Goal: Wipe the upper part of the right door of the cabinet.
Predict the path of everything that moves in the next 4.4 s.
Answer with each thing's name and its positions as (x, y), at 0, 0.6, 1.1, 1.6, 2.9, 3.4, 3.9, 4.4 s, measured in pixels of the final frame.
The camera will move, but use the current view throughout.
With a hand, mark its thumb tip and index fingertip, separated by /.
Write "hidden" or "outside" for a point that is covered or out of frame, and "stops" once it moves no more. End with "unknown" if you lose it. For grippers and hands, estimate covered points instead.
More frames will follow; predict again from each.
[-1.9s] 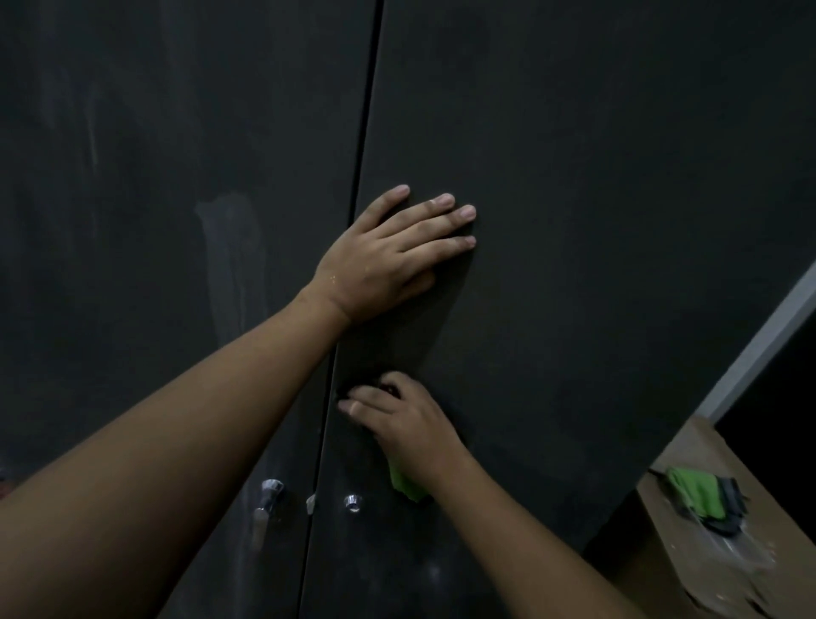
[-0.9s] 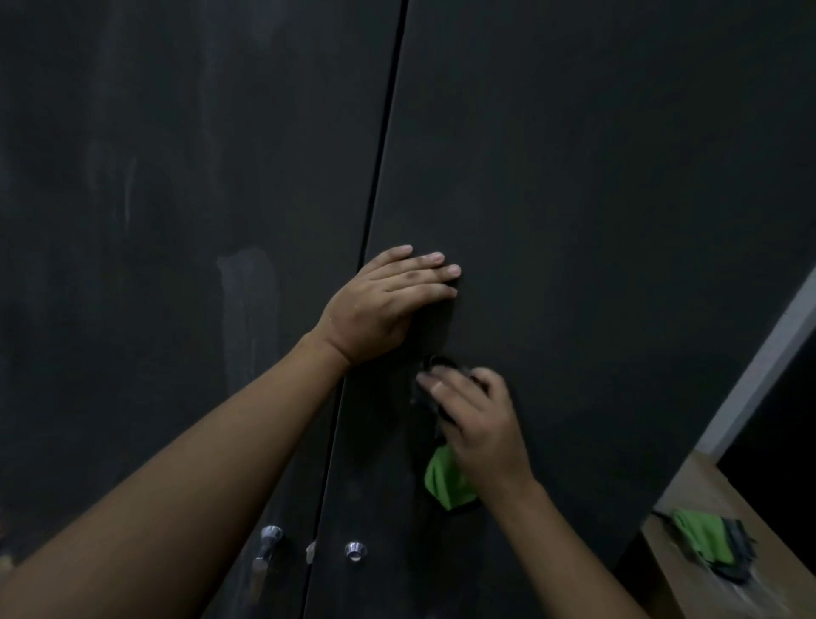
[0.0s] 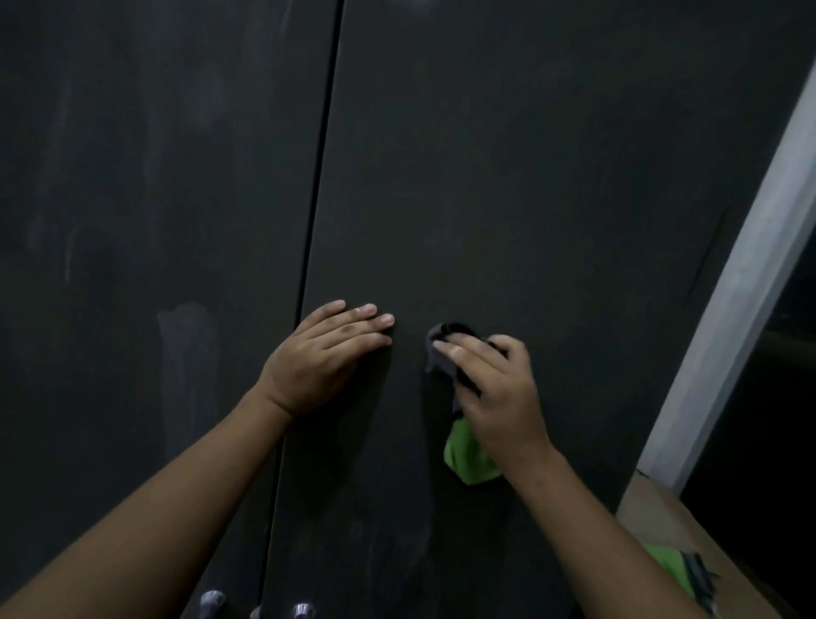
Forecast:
green and gray cleaning cloth: (465, 408) (599, 338) (529, 466) (507, 206) (457, 85) outside (428, 17) (439, 362)
left hand: (366, 345)/(384, 333) (408, 311)/(432, 282) (430, 302)/(445, 280) (357, 253)/(375, 219) (361, 255)/(375, 229) (355, 253)/(379, 196) (358, 257)/(372, 192) (349, 238)/(356, 207)
right hand: (460, 367)/(441, 341) (605, 305)/(610, 266) (486, 421)/(466, 420) (492, 153)/(482, 111) (416, 21)/(384, 6) outside outside (395, 359)/(369, 349)

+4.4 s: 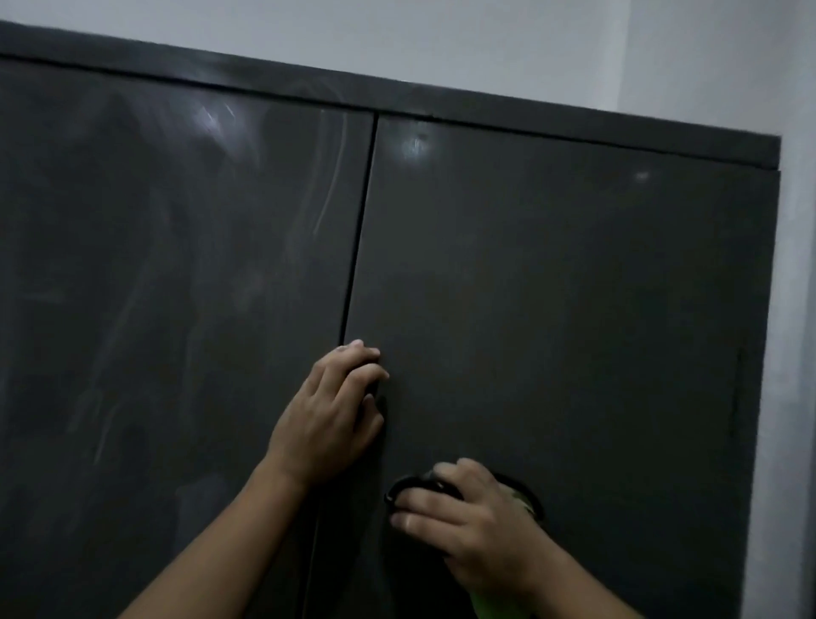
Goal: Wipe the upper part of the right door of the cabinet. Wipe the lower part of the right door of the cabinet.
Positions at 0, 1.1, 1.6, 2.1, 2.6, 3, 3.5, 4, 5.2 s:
green and gray cleaning cloth: (472, 530) outside outside outside outside outside outside outside outside
left hand: (371, 397)/(378, 368) outside/(375, 568) outside/(368, 586) outside outside outside outside outside outside
right hand: (423, 528)/(395, 517) outside outside outside outside outside outside outside/(552, 611) (646, 586)/(608, 549)

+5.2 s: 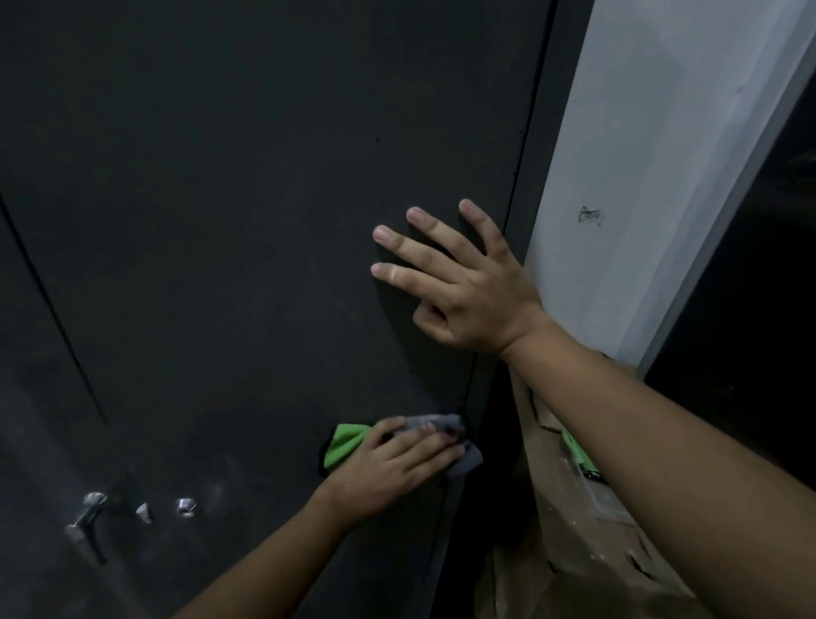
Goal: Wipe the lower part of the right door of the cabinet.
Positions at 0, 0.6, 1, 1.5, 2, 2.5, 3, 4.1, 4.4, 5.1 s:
green and gray cleaning cloth: (402, 443) (322, 401) (352, 443) (310, 367) (247, 419) (220, 412) (233, 405) (279, 526) (266, 525) (206, 541)
left hand: (420, 458)/(451, 437) (343, 408)/(352, 371) (372, 456)/(401, 428) (336, 372)/(342, 333) (270, 431)/(283, 394) (259, 427)/(256, 383) (256, 399)/(247, 364) (301, 531)/(312, 507) (283, 523)/(288, 504) (221, 539)/(211, 523)
right hand: (419, 282)/(382, 251) (404, 297)/(377, 250) (405, 302)/(378, 253) (405, 304)/(378, 254) (355, 342)/(362, 283) (339, 375)/(336, 329) (340, 376)/(335, 330) (337, 431)/(321, 396) (299, 462)/(289, 428) (275, 489)/(274, 446)

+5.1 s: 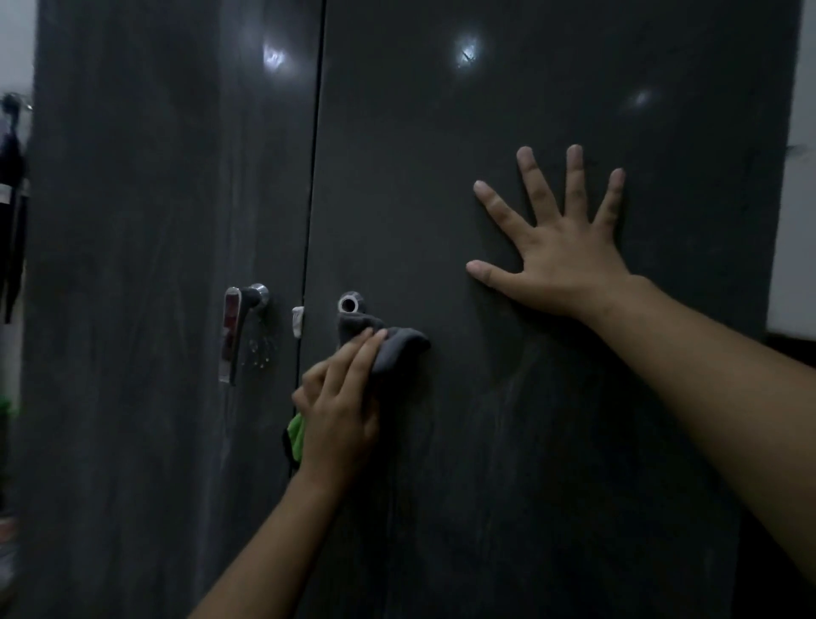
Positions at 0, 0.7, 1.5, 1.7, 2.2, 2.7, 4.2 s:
green and gray cleaning cloth: (356, 373) (384, 368) (358, 438) (344, 495) (336, 419) (379, 561) (551, 387)
left hand: (368, 391)/(373, 330) (394, 374)/(400, 322) (371, 450)/(384, 400) (368, 503)/(377, 458) (339, 426)/(345, 371) (375, 582)/(398, 522) (464, 322)/(484, 294)
right hand: (471, 259)/(485, 177) (468, 271)/(475, 195) (466, 274)/(440, 226) (466, 275)/(441, 227) (469, 284)/(442, 232) (449, 300)/(440, 240) (563, 412)/(545, 312)

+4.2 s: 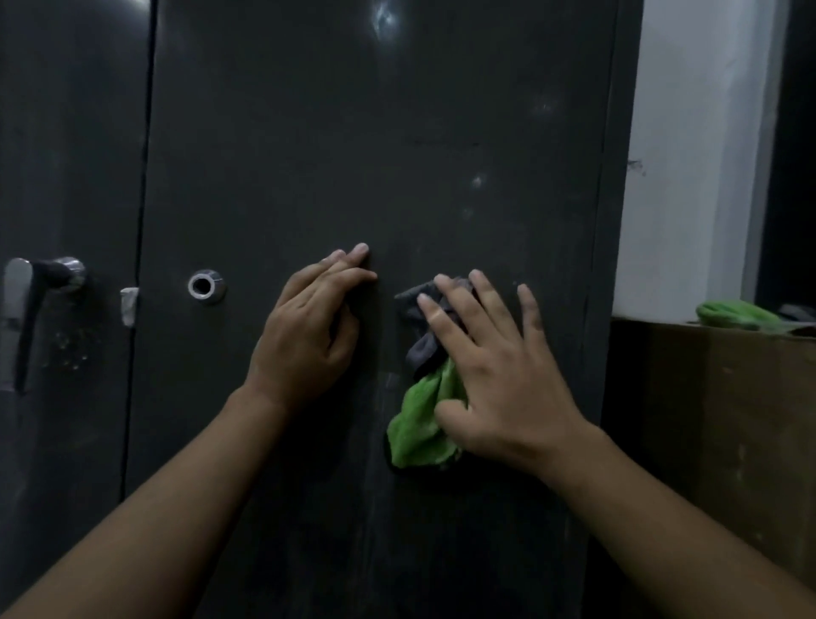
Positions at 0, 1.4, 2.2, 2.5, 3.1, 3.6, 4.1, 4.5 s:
green and gray cleaning cloth: (430, 373) (517, 370) (452, 409) (446, 420) (396, 474) (388, 534) (379, 578) (345, 605)
left hand: (342, 306)/(364, 276) (346, 311)/(367, 280) (345, 313)/(369, 264) (339, 323)/(366, 273) (330, 337)/(353, 286) (306, 371)/(333, 321) stops
right hand: (440, 398)/(425, 295) (506, 340)/(490, 308) (447, 377)/(431, 349) (442, 385)/(425, 357) (369, 456)/(342, 432) (362, 508)/(342, 479) (348, 550)/(329, 525) (306, 587)/(286, 561)

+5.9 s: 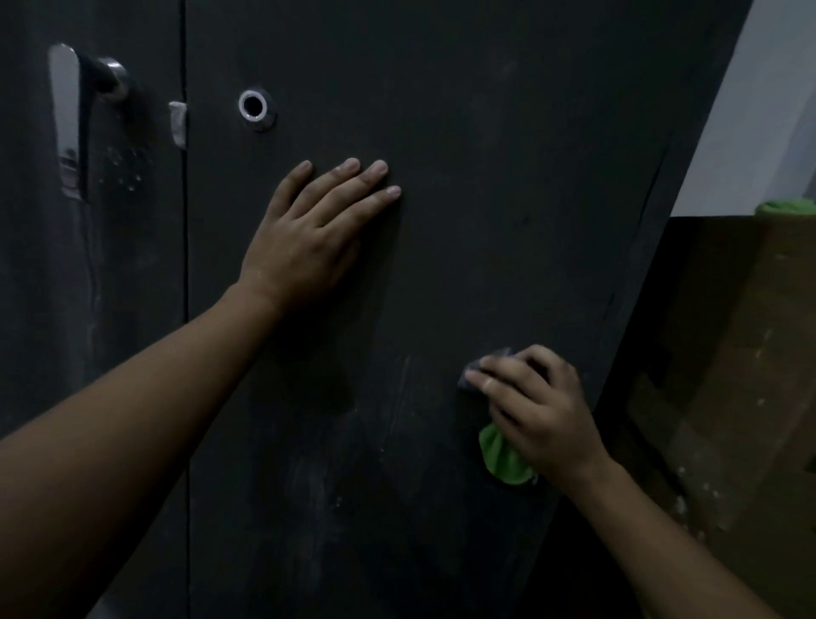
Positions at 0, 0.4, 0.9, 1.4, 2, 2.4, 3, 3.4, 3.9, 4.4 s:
green and gray cleaning cloth: (501, 419) (480, 350) (437, 374) (579, 344) (630, 384) (657, 183) (674, 163) (612, 158) (649, 124) (703, 142)
left hand: (356, 223)/(381, 177) (357, 224)/(382, 178) (346, 255)/(369, 212) (348, 259)/(370, 214) (494, 240)/(522, 208) (491, 251)/(517, 212) stops
right hand: (494, 383)/(478, 364) (489, 307)/(476, 276) (424, 339)/(405, 317) (598, 296)/(588, 271) (602, 343)/(579, 326) (683, 128)/(676, 97) (709, 103)/(701, 71) (599, 98)/(576, 81) (681, 50)/(667, 18) (734, 65)/(732, 26)

